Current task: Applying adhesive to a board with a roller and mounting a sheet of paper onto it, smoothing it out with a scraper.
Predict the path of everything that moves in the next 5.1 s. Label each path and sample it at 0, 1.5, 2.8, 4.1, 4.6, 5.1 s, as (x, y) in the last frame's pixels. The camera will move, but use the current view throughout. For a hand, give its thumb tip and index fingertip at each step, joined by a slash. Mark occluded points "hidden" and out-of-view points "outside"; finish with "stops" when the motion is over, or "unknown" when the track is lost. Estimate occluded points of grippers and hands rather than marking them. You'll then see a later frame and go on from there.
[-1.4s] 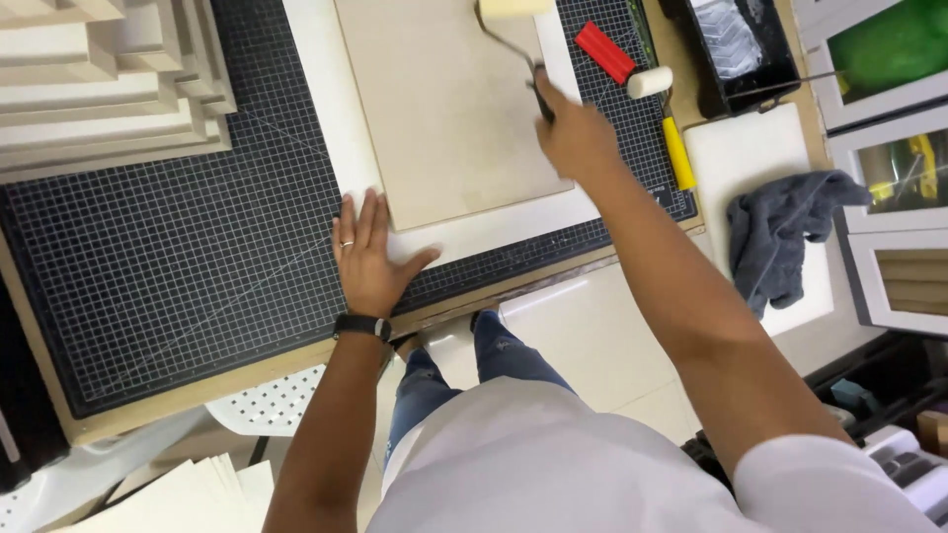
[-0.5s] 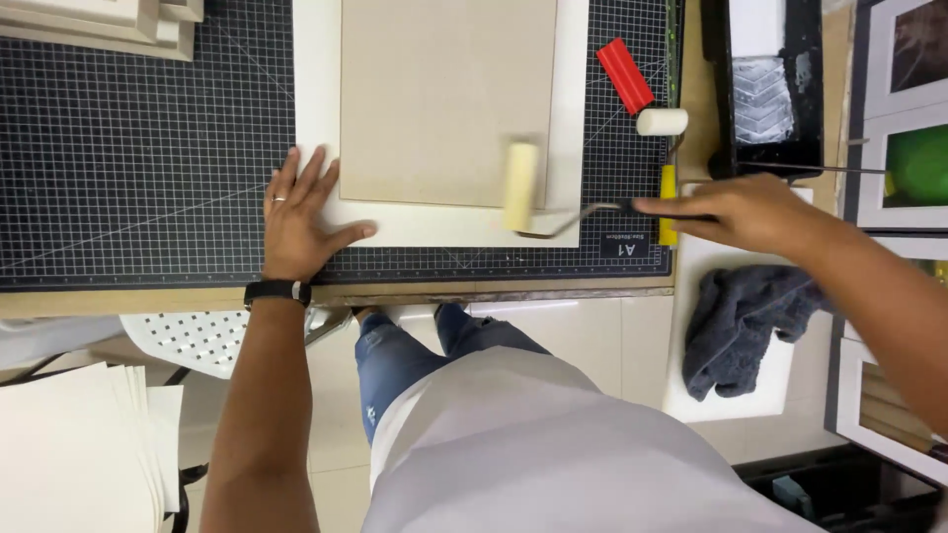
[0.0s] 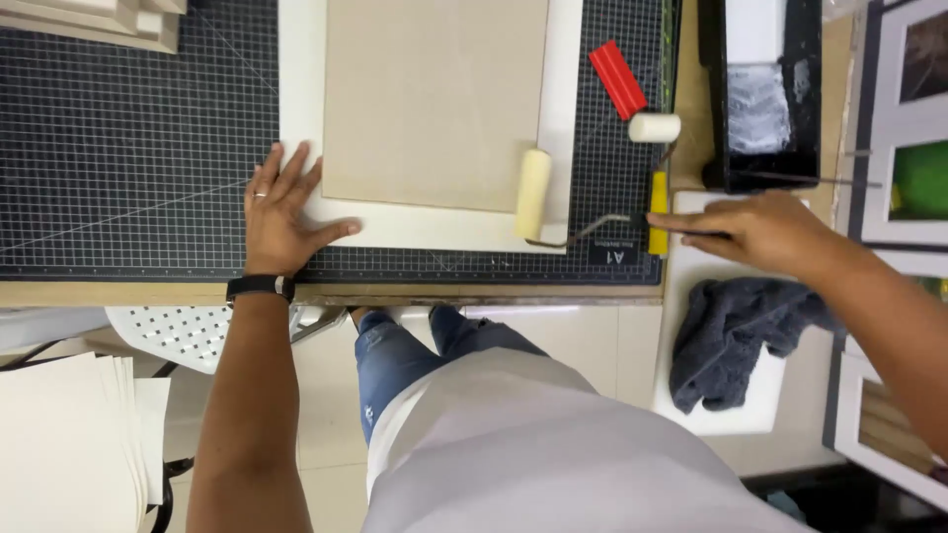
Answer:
cream foam roller with black handle: (607, 218) (383, 196) (569, 215) outside outside (537, 22)
left hand: (357, 228)/(323, 161) (337, 243)/(285, 161) (332, 238)/(283, 157) (362, 223)/(313, 138) (364, 219)/(315, 141) (366, 221)/(321, 142)
right hand: (687, 245)/(649, 228) (479, 203)/(436, 190) (661, 241)/(622, 219) (678, 27)/outside outside (558, 111)/(562, 72)

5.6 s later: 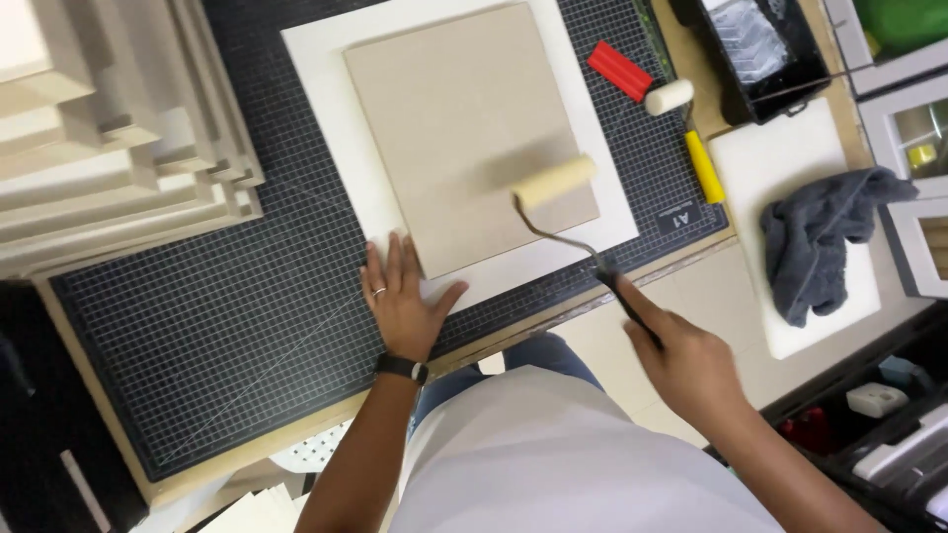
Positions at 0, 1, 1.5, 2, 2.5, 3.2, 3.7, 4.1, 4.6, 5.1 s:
cream foam roller with black handle: (584, 246) (516, 266) (746, 188) (788, 85) stops
shallow cardboard box with white lining: (471, 139) (471, 139) (471, 139) (471, 139) (471, 142) (502, 59) (480, 133) (474, 140) stops
left hand: (467, 284)/(410, 239) (449, 306)/(393, 250) (454, 308)/(402, 248) (403, 264)/(399, 245) (385, 215)/(387, 195) (367, 112)/(344, 92) (388, 165)/(376, 151) (387, 168)/(376, 156) stops
right hand: (635, 327)/(623, 287) (600, 282)/(564, 263) (857, 218)/(825, 189) (830, 138)/(825, 107) (576, 132)/(559, 109) (646, 8)/(644, 20) (568, 107)/(572, 102) (560, 116)/(564, 111) stops

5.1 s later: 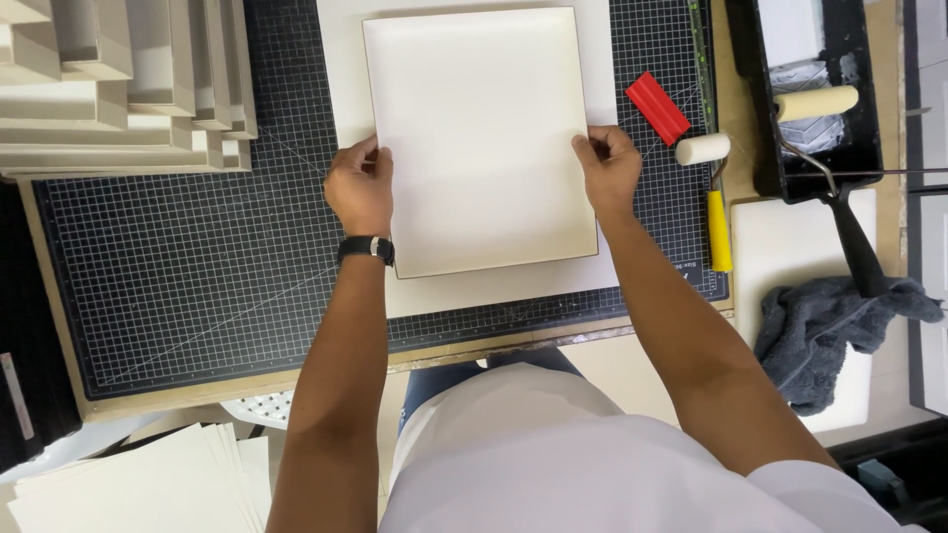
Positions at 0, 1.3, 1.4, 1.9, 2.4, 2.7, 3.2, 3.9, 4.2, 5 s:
left hand: (383, 153)/(376, 140) (382, 154)/(383, 143) (382, 155)/(384, 145) (384, 158)/(384, 151) (394, 160)/(387, 152) (386, 78)/(356, 26) (370, 30)/(372, 18) (404, 235)/(390, 229) (406, 248)/(395, 240) (457, 150)/(438, 45)
right hand: (576, 138)/(579, 134) (578, 141)/(581, 138) (577, 142)/(582, 136) (580, 147)/(582, 141) (581, 146)/(583, 144) (570, 81)/(594, 23) (549, 70)/(556, 4) (590, 208)/(597, 197) (592, 222)/(595, 214) (512, 145)/(510, 44)

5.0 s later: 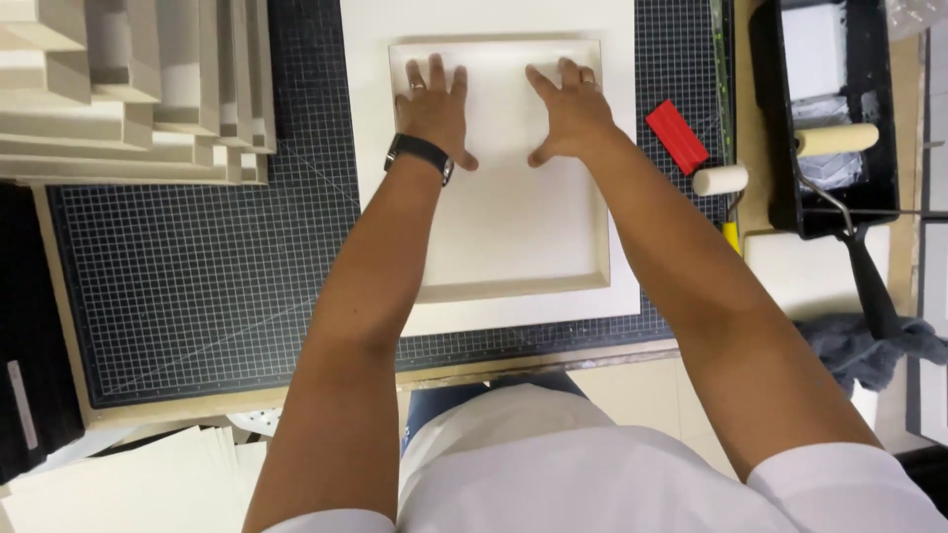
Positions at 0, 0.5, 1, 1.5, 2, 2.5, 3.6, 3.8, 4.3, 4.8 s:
shallow cardboard box with white lining: (501, 170) (503, 165) (507, 176) (511, 188) hidden hidden hidden hidden hidden hidden
large white paper sheet: (496, 166) (496, 166) (506, 170) (472, 189) (484, 172) (460, 184) (477, 163) stops
red plastic scraper: (677, 136) (677, 136) (677, 136) (677, 136) (677, 136) (667, 121) (552, 288) (430, 314) (542, 317) (449, 322)
left hand: (472, 171)/(458, 66) (363, 212)/(331, 185) (395, 201)/(385, 200) (389, 228)/(368, 187) (607, 234)/(628, 192) (571, 309)/(581, 260) (514, 343)/(481, 305) (512, 345)/(480, 309) stops
right hand: (528, 169)/(531, 68) (548, 154)/(514, 101) (429, 245)/(422, 225) (423, 227)/(425, 206) (618, 228)/(609, 214) (666, 132)/(684, 104) (562, 274)/(536, 279) (444, 306)/(424, 316) (553, 300)/(537, 314) (454, 306)/(439, 316)

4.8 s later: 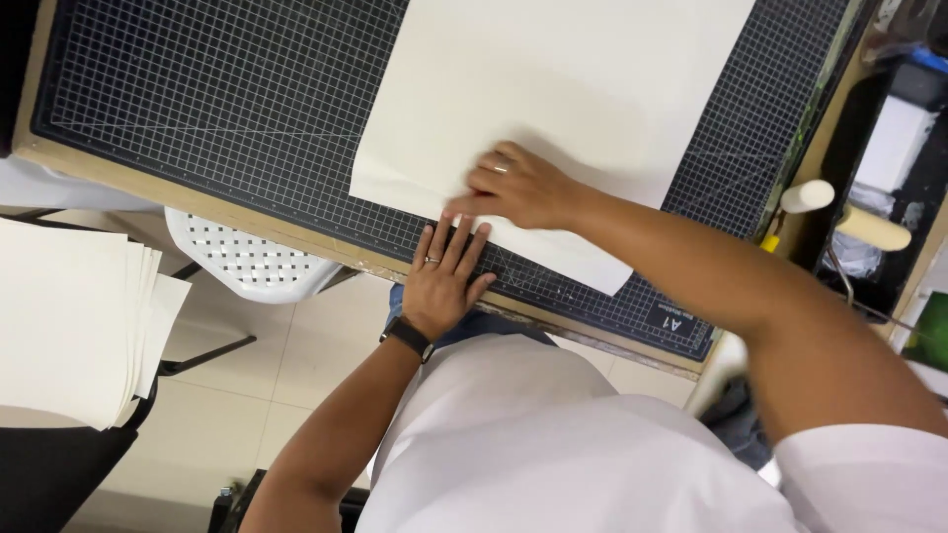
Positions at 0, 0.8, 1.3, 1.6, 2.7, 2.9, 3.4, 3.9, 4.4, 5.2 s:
red plastic scraper: (458, 218) (685, 40) outside outside outside (745, 16) (702, 12) (643, 131) (596, 224) outside
left hand: (496, 277)/(488, 227) (561, 206)/(567, 153) (593, 40)/outside outside (504, 6)/outside (498, 7)/outside (601, 239)/(636, 200) (608, 291)/(630, 255) (491, 74)/(484, 7) (429, 42)/outside
right hand: (472, 202)/(451, 207) (700, 74)/(699, 16) (691, 5)/outside outside outside (734, 45)/(780, 8) (702, 39)/outside (650, 153)/(644, 126) (606, 238)/(596, 205) outside

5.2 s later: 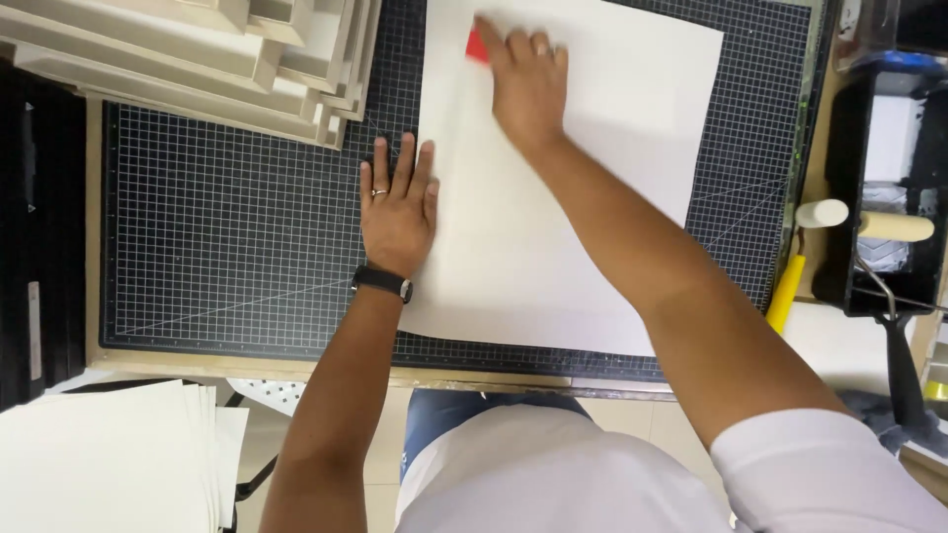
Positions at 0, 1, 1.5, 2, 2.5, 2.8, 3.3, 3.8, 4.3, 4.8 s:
red plastic scraper: (480, 44) (456, 178) (454, 202) (429, 293) (434, 309) (437, 305) (461, 127) (467, 94) (474, 60) (489, 47)
right hand: (523, 70)/(484, 17) (494, 192)/(457, 161) (490, 218)/(455, 184) (470, 286)/(426, 275) (465, 298)/(430, 295) (473, 294)/(431, 287) (505, 137)/(461, 106) unknown

